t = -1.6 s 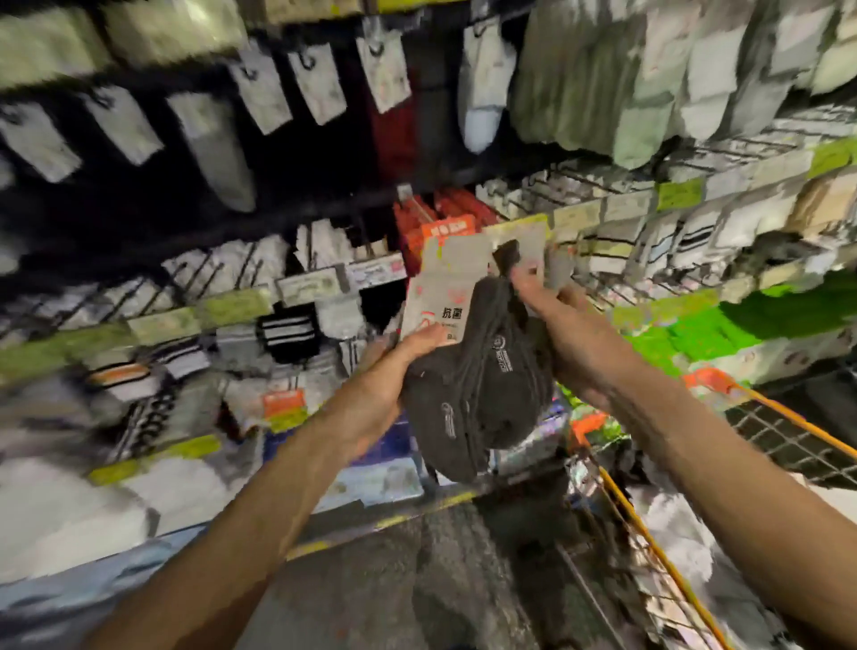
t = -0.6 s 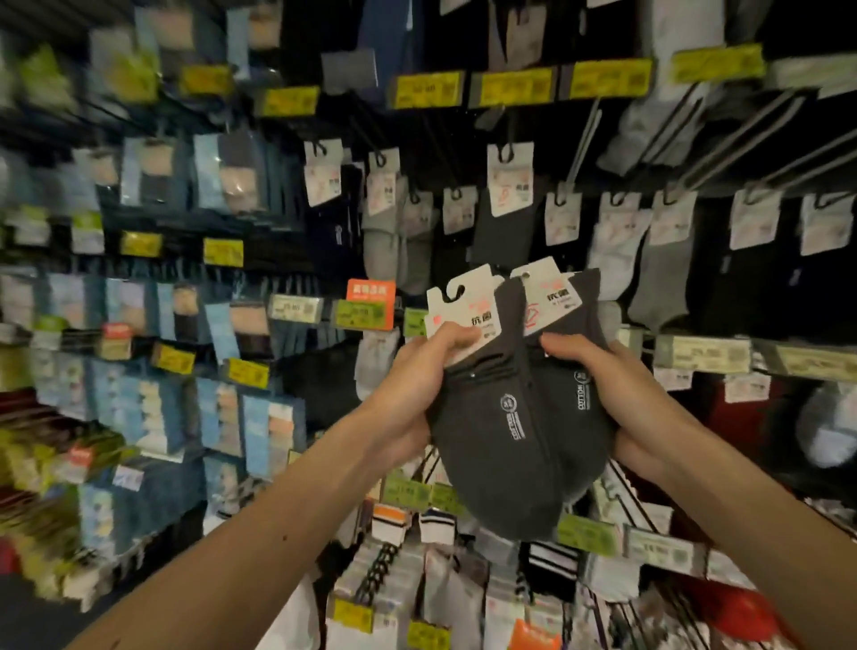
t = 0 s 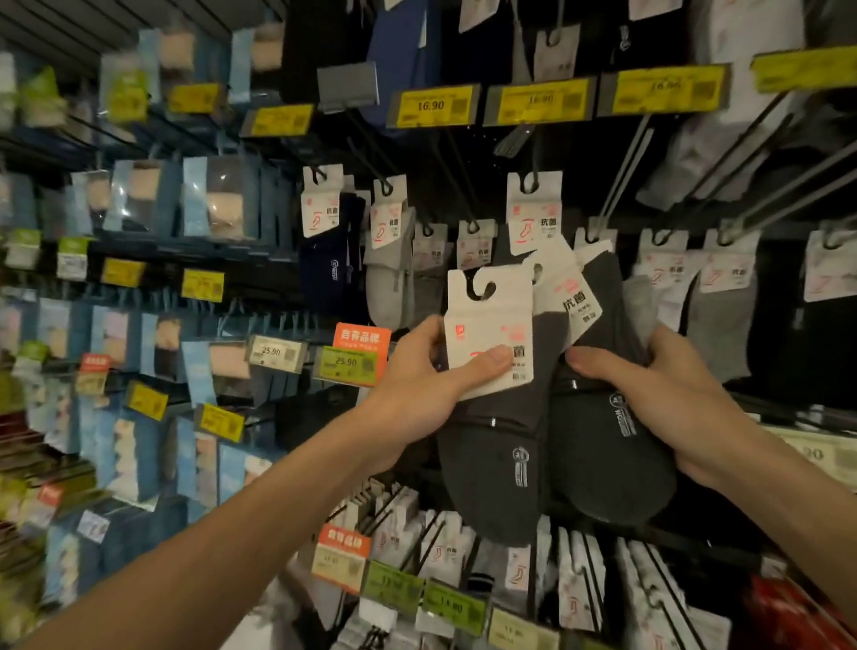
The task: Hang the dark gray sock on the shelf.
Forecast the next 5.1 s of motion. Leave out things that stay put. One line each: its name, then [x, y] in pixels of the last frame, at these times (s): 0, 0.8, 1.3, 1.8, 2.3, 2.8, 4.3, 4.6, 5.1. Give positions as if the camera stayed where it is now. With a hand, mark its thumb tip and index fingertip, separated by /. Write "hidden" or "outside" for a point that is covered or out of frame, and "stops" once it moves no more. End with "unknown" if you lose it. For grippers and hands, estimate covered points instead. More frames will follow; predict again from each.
dark gray sock pair with logo: [495, 409] [386, 337] [444, 275] [494, 246] [509, 229] [514, 245] [533, 271] stops
dark gray sock pair with logo: [605, 395] [618, 367] [619, 290] [633, 304] [645, 299] [649, 305] [465, 291] [476, 277] [493, 245]
light gray sock pair: [640, 306] [611, 278] [637, 203] [674, 216] [684, 213] [685, 221] [607, 306] [603, 289] [622, 276]
yellow 16.90 price tag holder: [540, 102] [540, 102] [540, 102] [536, 91] [541, 65] [541, 66] [536, 105] [538, 97] [544, 66]
left hand: [514, 351]/[490, 326] [428, 257]/[431, 262] [497, 195]/[472, 145] [531, 164]/[514, 113] [545, 142]/[520, 63] [551, 173]/[510, 68] [501, 184]/[494, 156] [523, 170]/[509, 107] [539, 141]/[522, 56]
right hand: [564, 352]/[576, 326] [580, 288]/[588, 291] [591, 226]/[596, 217] [620, 245]/[624, 231] [632, 244]/[634, 229] [637, 247]/[634, 232] [629, 238]/[613, 237] [629, 217]/[612, 217] [640, 201]/[623, 199]

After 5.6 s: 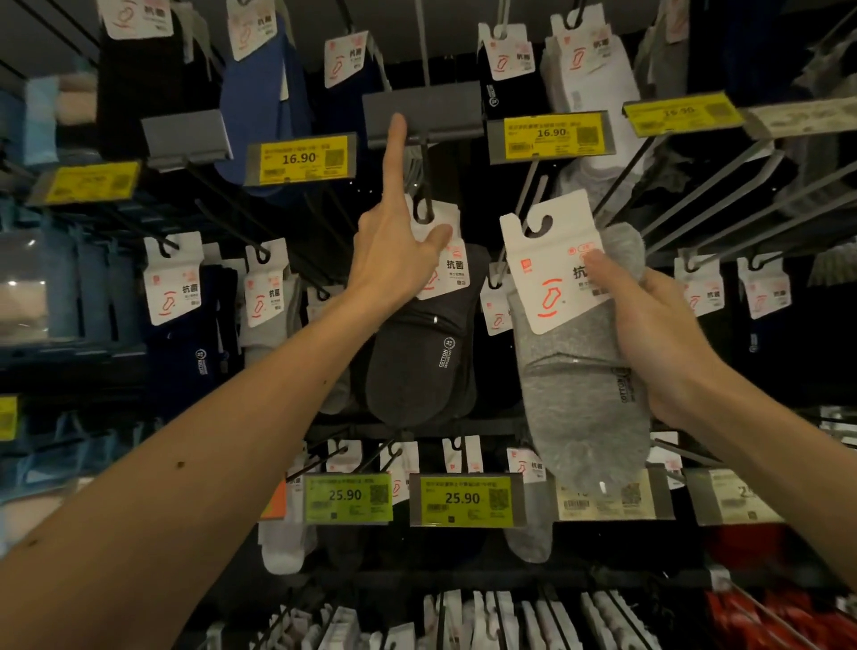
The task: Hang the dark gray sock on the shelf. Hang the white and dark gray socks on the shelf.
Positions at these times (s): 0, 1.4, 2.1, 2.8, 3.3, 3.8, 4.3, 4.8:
dark gray sock pair with logo: [420, 322] [438, 311] [438, 311] [438, 311] [438, 311] hidden hidden hidden
light gray sock pair: [578, 355] [183, 353] [197, 322] [207, 330] [169, 379] hidden hidden hidden
yellow 16.90 price tag holder: [423, 114] [419, 148] [419, 148] [419, 148] hidden hidden hidden hidden
left hand: [442, 224]/[384, 120] [192, 244]/[162, 187] [194, 217]/[198, 191] [220, 282]/[218, 263] [370, 622]/[297, 616] unknown
right hand: [585, 253]/[558, 268] [195, 273]/[207, 241] [206, 237]/[223, 205] [259, 303]/[275, 258] outside unknown

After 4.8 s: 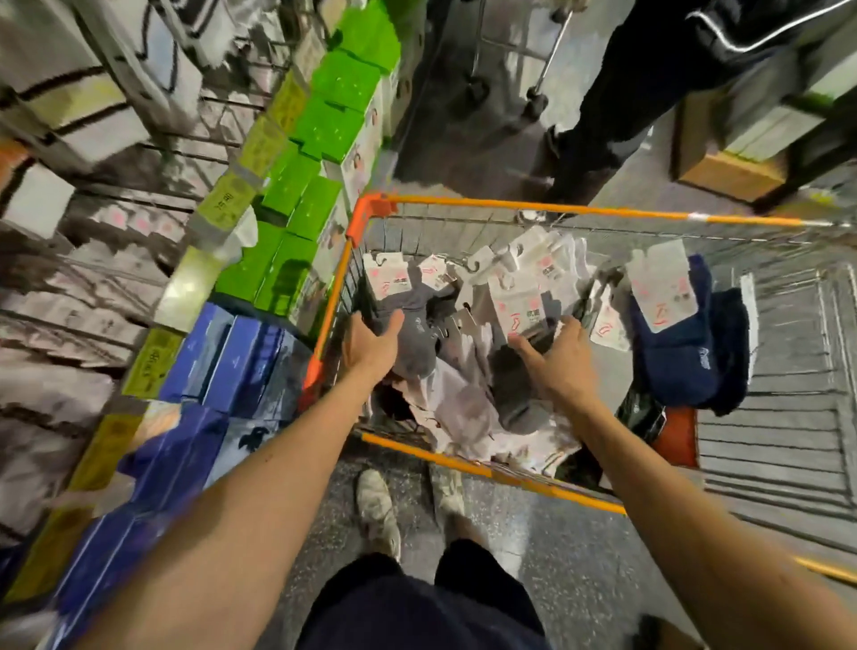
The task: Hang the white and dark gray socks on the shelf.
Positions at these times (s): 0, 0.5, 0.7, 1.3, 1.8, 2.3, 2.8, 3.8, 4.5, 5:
dark gray sock pair with logo: [404, 319] [403, 319] [402, 322] [402, 337] [546, 379] [581, 387] [577, 397] [558, 407] hidden hidden
plain dark gray sock pair: [522, 355] [521, 354] [522, 355] [545, 347] [582, 352] [611, 353] [604, 356] [593, 318] hidden hidden
white sock pair: hidden hidden hidden hidden hidden [478, 385] [476, 384] [445, 419] hidden hidden
left hand: [398, 310]/[355, 311] [402, 290]/[368, 308] [403, 299]/[367, 310] [394, 309]/[368, 309] [539, 326]/[498, 324] [476, 334]/[447, 359] [434, 370]/[455, 367] [386, 371]/[395, 397] unknown
right hand: [511, 335]/[560, 321] [510, 328]/[537, 323] [512, 329]/[534, 321] [555, 319]/[553, 315] [589, 297]/[546, 311] [574, 353]/[570, 342] [565, 362]/[563, 350] [539, 352]/[537, 345] unknown

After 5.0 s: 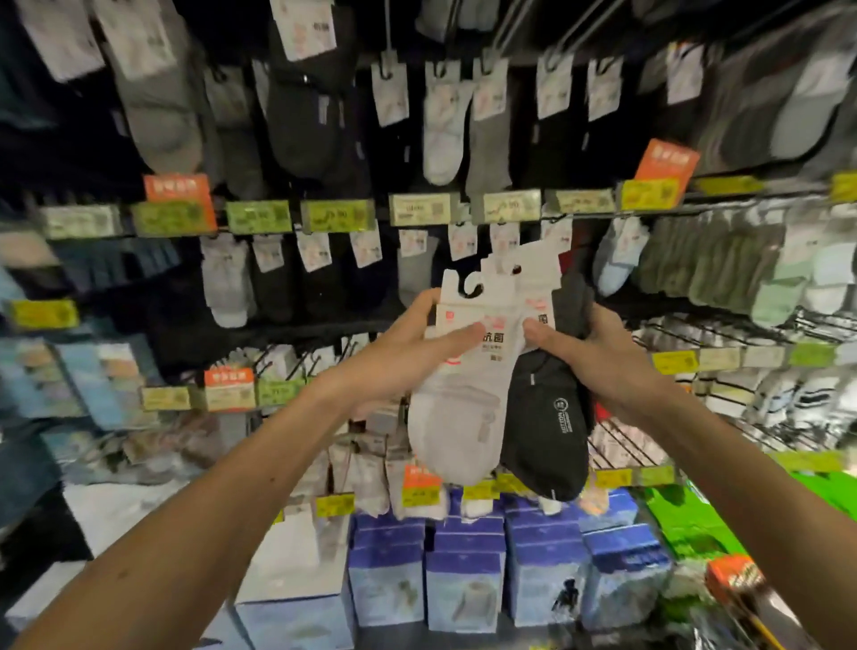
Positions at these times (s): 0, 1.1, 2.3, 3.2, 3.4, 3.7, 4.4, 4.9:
dark gray sock pair with logo: [549, 395] [691, 181] [581, 107] [551, 131] [534, 141] [490, 173] [275, 182] [269, 126]
plain dark gray sock pair: [578, 302] [745, 87] [635, 7] [601, 47] [584, 44] [540, 97] [395, 151] [370, 117]
white sock pair: [465, 382] [620, 176] [481, 53] [461, 44] stops
left hand: [481, 327]/[471, 306] [631, 110]/[627, 92] outside [497, 40]/[488, 49] [531, 44]/[506, 60] [480, 84]/[468, 86] [276, 52]/[273, 77] outside
right hand: [526, 326]/[521, 309] [692, 109]/[687, 98] [584, 27]/[577, 16] [557, 61]/[558, 51] [524, 67]/[518, 67] [546, 53]/[506, 68] [393, 74]/[379, 80] [374, 39]/[359, 48]

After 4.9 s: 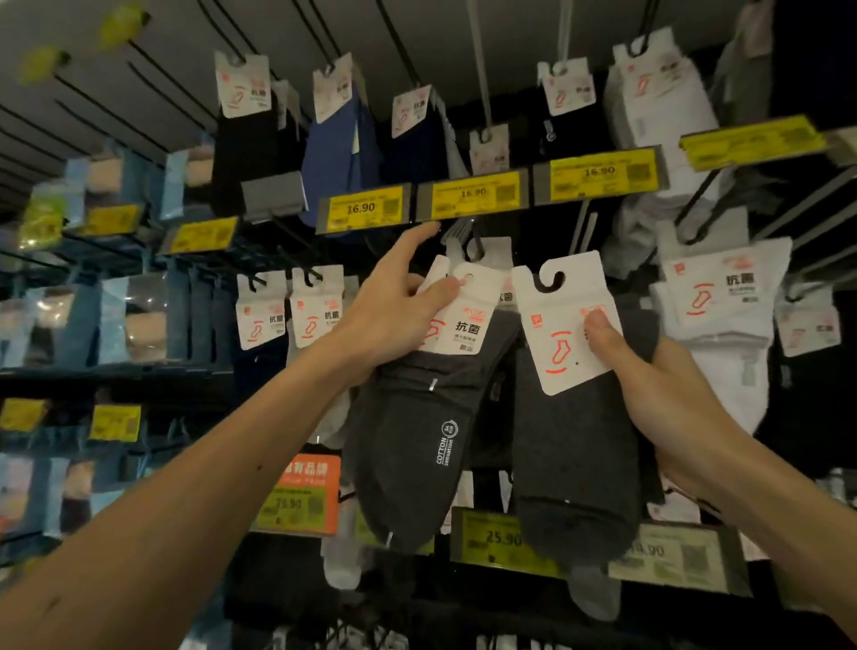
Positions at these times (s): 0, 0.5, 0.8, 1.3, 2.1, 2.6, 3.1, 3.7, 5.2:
dark gray sock pair with logo: [426, 409] [457, 355] [449, 370] [473, 349] [474, 358] [490, 362] [476, 403] stops
plain dark gray sock pair: [576, 415] [601, 399] [621, 397] [619, 407] [618, 403] [625, 440] outside outside [270, 633]
yellow 16.90 price tag holder: [473, 196] [470, 159] [472, 161] [470, 161] [471, 161] hidden hidden hidden hidden
green price tag with orange sign: [297, 496] [297, 496] [297, 496] [297, 496] [297, 496] [297, 496] [297, 496] [297, 496] [300, 471]
left hand: [456, 275]/[443, 221] [466, 226]/[445, 159] [477, 246]/[444, 161] [462, 226]/[439, 163] [466, 252]/[426, 172] [487, 311]/[459, 265] outside/[497, 574] outside [278, 525]/[260, 479]
right hand: [587, 316]/[562, 326] [615, 303]/[580, 314] [633, 305]/[601, 315] [625, 315]/[593, 323] [623, 313]/[594, 323] [646, 349]/[614, 345] [590, 606]/[550, 608] outside [306, 528]/[304, 531]

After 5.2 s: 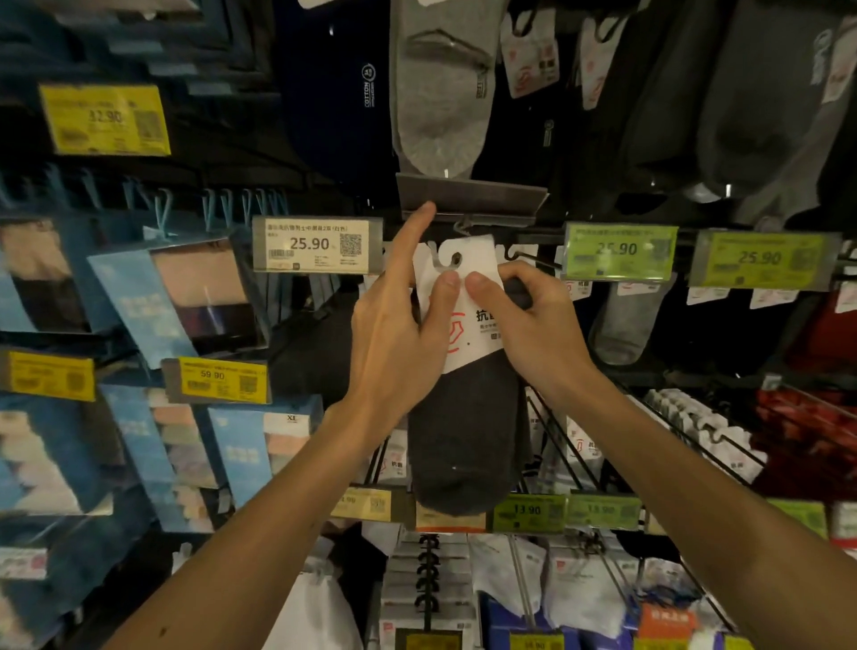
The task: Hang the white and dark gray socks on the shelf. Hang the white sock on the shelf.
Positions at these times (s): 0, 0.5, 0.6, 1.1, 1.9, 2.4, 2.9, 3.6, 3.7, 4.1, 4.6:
plain dark gray sock pair: [465, 382] [457, 368] [454, 372] [453, 345] hidden hidden hidden hidden hidden hidden hidden
green price tag with orange sign: [471, 201] [479, 227] [479, 227] [479, 227] hidden hidden hidden hidden hidden hidden hidden
left hand: [448, 272]/[424, 209] [435, 358]/[404, 306] [433, 350]/[414, 301] [427, 332]/[420, 299] outside outside outside outside outside outside outside
right hand: [471, 277]/[469, 282] [468, 354]/[516, 309] [470, 354]/[511, 308] [464, 341]/[494, 296] outside unknown

